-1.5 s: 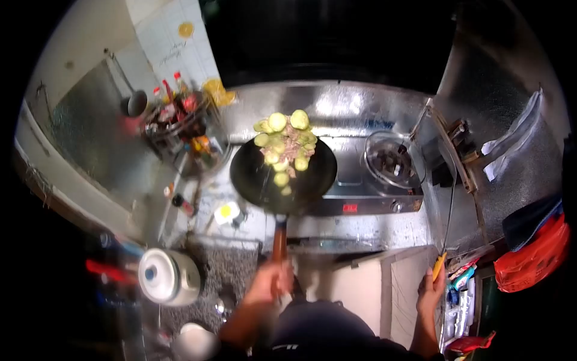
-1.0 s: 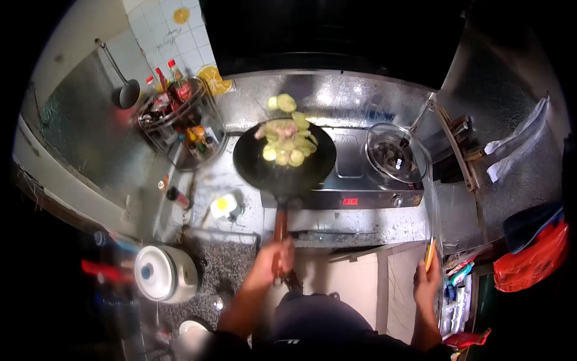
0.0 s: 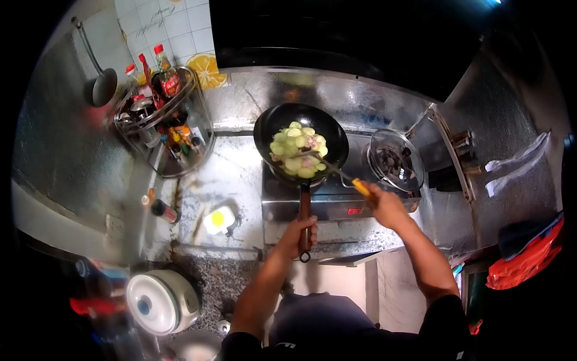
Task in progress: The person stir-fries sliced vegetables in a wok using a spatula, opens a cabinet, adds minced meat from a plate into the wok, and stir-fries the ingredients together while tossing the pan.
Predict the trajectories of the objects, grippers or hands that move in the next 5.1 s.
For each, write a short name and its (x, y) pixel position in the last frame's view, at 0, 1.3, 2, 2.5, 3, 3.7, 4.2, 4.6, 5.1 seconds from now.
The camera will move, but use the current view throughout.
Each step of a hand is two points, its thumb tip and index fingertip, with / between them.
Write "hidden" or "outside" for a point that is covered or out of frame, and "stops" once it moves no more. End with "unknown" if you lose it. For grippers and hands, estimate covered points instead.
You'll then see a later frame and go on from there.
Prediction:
metal spatula with yellow handle: (334, 169) (327, 176) (330, 169) (367, 190) (396, 303) (371, 252) (362, 242) stops
grey-brown cabinet door: (347, 261) (381, 267) (387, 278) stops
left hand: (313, 218)/(313, 221) (375, 301)/(368, 291) (339, 305)/(336, 300) (343, 310)/(339, 305) (328, 328)/(325, 326) (311, 332)/(306, 329) (305, 332)/(302, 328) stops
right hand: (368, 199)/(363, 181) (400, 312)/(400, 306) (349, 205)/(355, 191) (393, 230)/(382, 230) (416, 333)/(409, 335) (377, 271)/(378, 261) (370, 255)/(371, 253) stops

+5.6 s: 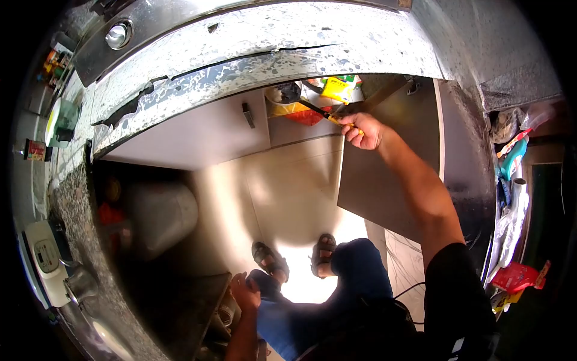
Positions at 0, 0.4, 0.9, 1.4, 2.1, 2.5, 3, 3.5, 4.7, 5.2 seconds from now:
metal spatula with yellow handle: (316, 109) (320, 115) (321, 122) (342, 143) hidden hidden hidden hidden hidden hidden
grey-brown cabinet door: (389, 162) (389, 162) (389, 162) (389, 162) (389, 162) (389, 162) (389, 162) (377, 156) (371, 153) (346, 131)
left hand: (252, 281)/(245, 274) (252, 280)/(247, 273) (252, 284)/(247, 277) (256, 288)/(251, 281) (232, 326)/(228, 320) (218, 317)/(206, 307) (221, 316)/(214, 309) (207, 351)/(200, 341) unknown
right hand: (340, 120)/(343, 122) (343, 136)/(343, 136) (344, 147)/(342, 144) (374, 187)/(365, 175) unknown

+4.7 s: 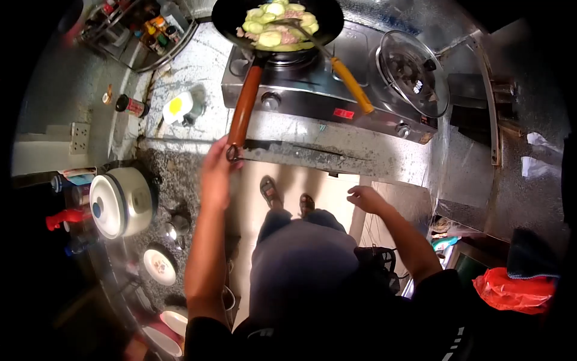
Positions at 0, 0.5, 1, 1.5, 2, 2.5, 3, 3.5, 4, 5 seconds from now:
metal spatula with yellow handle: (326, 54) (326, 54) (326, 54) (324, 33) outside (295, 8) outside (286, 3) outside outside
grey-brown cabinet door: (359, 217) (357, 194) (362, 203) (341, 171) hidden hidden hidden hidden hidden hidden
left hand: (229, 149)/(231, 141) (226, 130)/(232, 125) (254, 123)/(251, 113) (268, 130)/(264, 119) (269, 129)/(264, 123) (273, 128)/(266, 121) (274, 129)/(268, 122) (278, 125)/(272, 118) (279, 127)/(271, 121) (282, 126)/(275, 122)
right hand: (348, 197)/(349, 192) (333, 170)/(336, 169) (348, 191)/(350, 181) (361, 64)/(348, 52) outside (310, 6)/(312, 7) outside outside outside outside

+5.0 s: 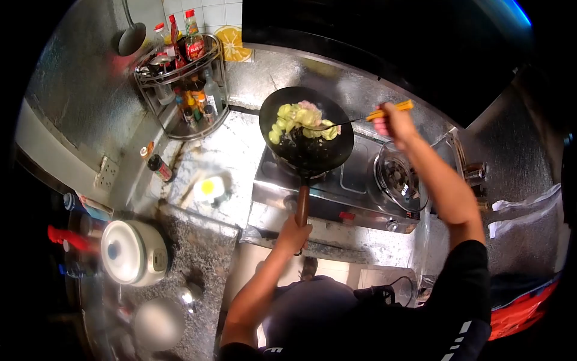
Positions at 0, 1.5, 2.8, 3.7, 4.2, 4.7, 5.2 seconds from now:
metal spatula with yellow handle: (353, 121) (327, 141) (345, 161) (335, 153) (346, 154) (439, 180) (475, 207)
left hand: (310, 226)/(304, 222) (315, 224)/(308, 220) (320, 212)/(316, 208) (315, 216)/(312, 211) (318, 207)/(315, 208) (310, 211)/(300, 222) (315, 218)/(308, 229)
right hand: (382, 104)/(375, 110) (345, 157)/(343, 152) (368, 161)/(364, 160) (352, 177)/(349, 160) (364, 200)/(364, 178) (430, 252)/(441, 233) (451, 268)/(463, 253)

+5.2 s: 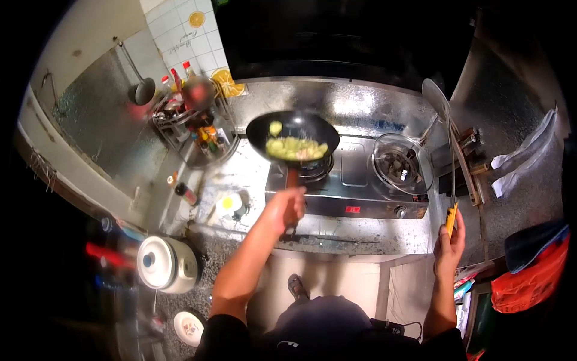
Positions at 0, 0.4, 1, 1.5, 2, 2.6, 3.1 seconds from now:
black wok with wooden handle: (293, 139) (299, 151) (297, 140) (298, 147) stops
metal spatula with yellow handle: (452, 162) (449, 175) (447, 164) (383, 168) (318, 137) (320, 134) (315, 174)
left hand: (298, 200)/(293, 209) (303, 208)/(297, 220) (296, 217)/(292, 225) (298, 210)/(294, 214) (297, 202)/(296, 204) (281, 246)/(283, 243) outside
right hand: (444, 229)/(456, 212) (441, 236)/(454, 219) (441, 235)/(453, 217) (407, 209)/(407, 188) (343, 135)/(342, 133) (336, 141)/(335, 136) (341, 197)/(340, 183)

